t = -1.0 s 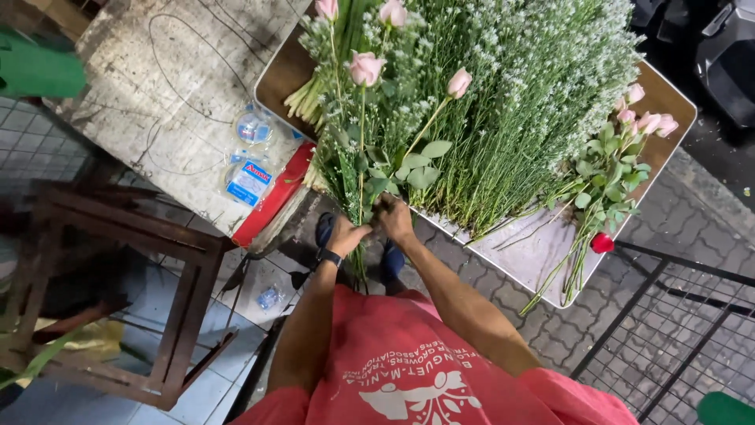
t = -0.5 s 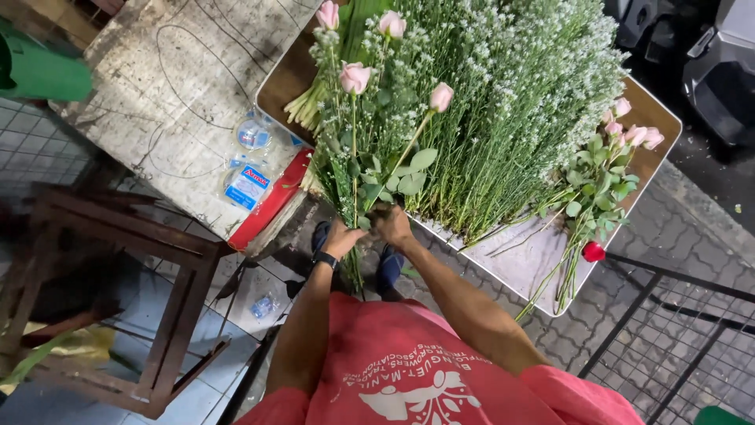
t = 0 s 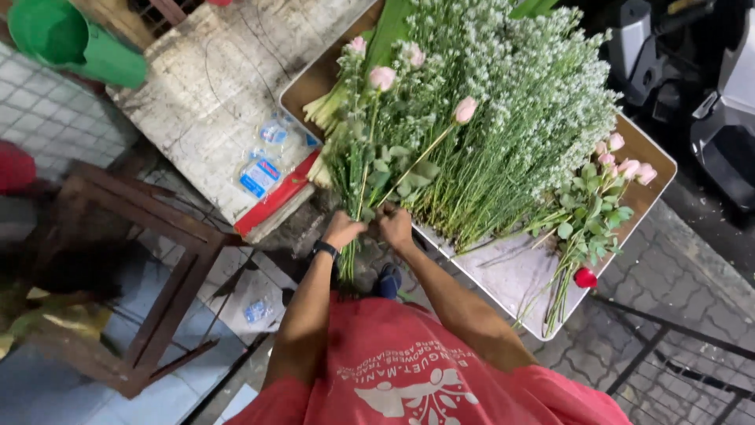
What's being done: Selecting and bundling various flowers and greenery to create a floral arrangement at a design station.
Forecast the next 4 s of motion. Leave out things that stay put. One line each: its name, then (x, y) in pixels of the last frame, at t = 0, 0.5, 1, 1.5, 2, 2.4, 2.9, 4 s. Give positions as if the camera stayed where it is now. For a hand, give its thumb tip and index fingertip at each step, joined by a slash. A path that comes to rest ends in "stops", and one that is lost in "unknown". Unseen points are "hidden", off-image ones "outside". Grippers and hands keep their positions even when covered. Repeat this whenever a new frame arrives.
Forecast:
bouquet of pink roses and greenery: (375, 142) (374, 147) (375, 147) (378, 127) (433, 88) (420, 29) outside (394, 59)
roll of clear tape: hidden hidden hidden hidden hidden hidden (382, 166) (409, 160)
left hand: (363, 230)/(357, 236) (371, 231)/(364, 240) (360, 229)/(360, 232) (360, 226)/(360, 238) (380, 221)/(376, 226) (384, 176)/(365, 199) (344, 95)/(346, 95) (399, 158)/(395, 175)
right hand: (376, 210)/(374, 215) (375, 217)/(371, 213) (373, 221)/(371, 227) (373, 220)/(363, 218) (345, 219)/(351, 181) (343, 170)/(351, 130) (345, 133)/(363, 136) (388, 187)/(386, 185)

